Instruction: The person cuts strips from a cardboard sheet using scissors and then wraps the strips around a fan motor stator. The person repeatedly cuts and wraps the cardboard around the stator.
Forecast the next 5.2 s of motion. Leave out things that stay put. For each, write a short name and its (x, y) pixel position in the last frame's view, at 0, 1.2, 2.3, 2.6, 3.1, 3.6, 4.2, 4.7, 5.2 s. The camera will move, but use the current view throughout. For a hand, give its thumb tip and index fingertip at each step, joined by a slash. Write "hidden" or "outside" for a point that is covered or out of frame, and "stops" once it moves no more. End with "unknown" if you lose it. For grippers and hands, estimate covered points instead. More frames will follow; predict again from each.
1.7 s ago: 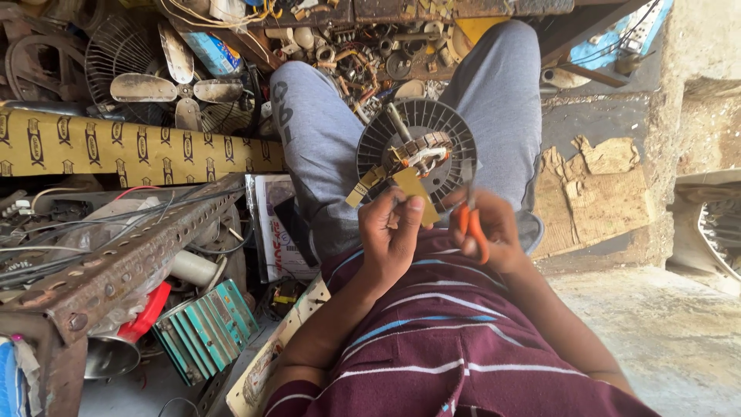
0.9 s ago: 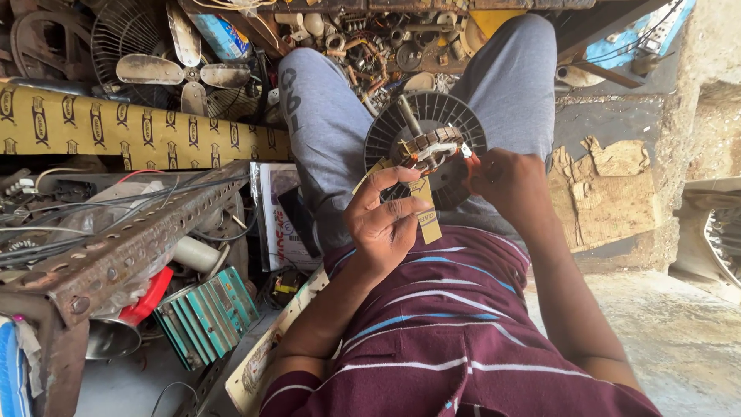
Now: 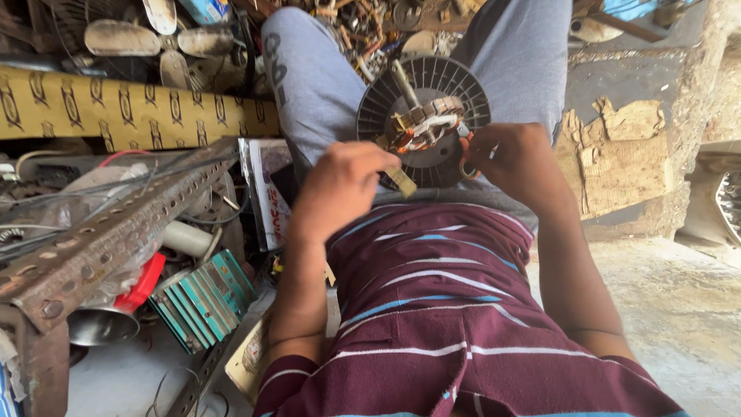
wide tan cardboard piece: hidden hidden (328, 146) (374, 155) (433, 209) (451, 181) (450, 187) (451, 191) (459, 196)
narrow printed cardboard strip: (399, 180) (378, 189) stops
fan motor stator: (428, 123) (402, 159) (425, 135) stops
left hand: (379, 162)/(396, 161) (379, 117)/(391, 93) (334, 154)/(333, 141) (378, 174)/(389, 165) (440, 208)/(439, 176) (457, 197)/(446, 173) (457, 193)/(449, 183) (458, 196)/(450, 186) (457, 197)/(455, 192)
right hand: (473, 153)/(470, 145) (428, 153)/(412, 133) (454, 151)/(462, 120) (433, 199)/(449, 174) (426, 245)/(448, 180) (467, 191)/(473, 169) (466, 189)/(469, 179) (469, 191)/(474, 185) (467, 200)/(471, 183)

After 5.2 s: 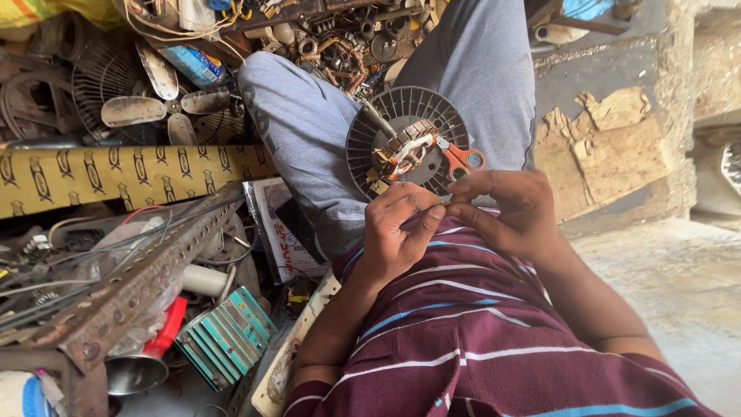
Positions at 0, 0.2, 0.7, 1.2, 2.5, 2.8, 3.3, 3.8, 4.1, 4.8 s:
wide tan cardboard piece: (446, 205) (439, 205) (422, 213) (401, 204) hidden hidden (458, 217) (454, 224) (465, 254) (460, 260)
left hand: (443, 206)/(441, 203) (428, 201)/(430, 206) (421, 210)/(418, 210) (392, 200)/(392, 199) (438, 243)/(425, 236) (453, 238)/(437, 234) (458, 231)/(436, 225) (454, 237)/(438, 231) (457, 263)/(442, 254) (449, 255)/(426, 260)
right hand: (455, 209)/(455, 191) (451, 228)/(447, 182) (688, 151)/outside outside (449, 238)/(442, 236) (450, 234)/(445, 222) (454, 224)/(459, 218) (476, 227)/(459, 216) (490, 248)/(467, 243) (488, 260)/(465, 255)

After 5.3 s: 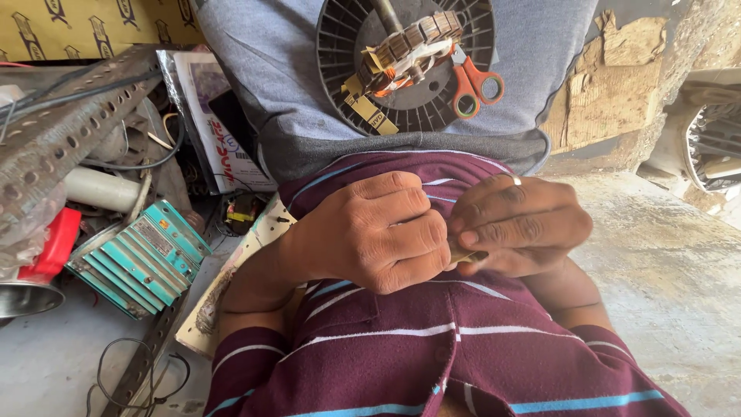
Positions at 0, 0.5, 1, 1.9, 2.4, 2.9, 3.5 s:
wide tan cardboard piece: (465, 255) (461, 249) (454, 230) (423, 143) (407, 99) (393, 92) (395, 87)
fan motor stator: (415, 51) (415, 51) (415, 51) (415, 51) (387, 74) (396, 76) (395, 76)
left hand: (446, 243)/(425, 249) (451, 249)/(425, 245) (443, 227)/(431, 222) (425, 196)/(416, 188) (375, 95)/(344, 51) (386, 100)/(343, 47) (378, 102)/(351, 63)
right hand: (469, 261)/(464, 232) (462, 249)/(463, 228) (455, 220)/(462, 214) (439, 182)/(439, 173) (409, 99)/(417, 96) (402, 90)/(406, 90) (404, 88)/(405, 89)

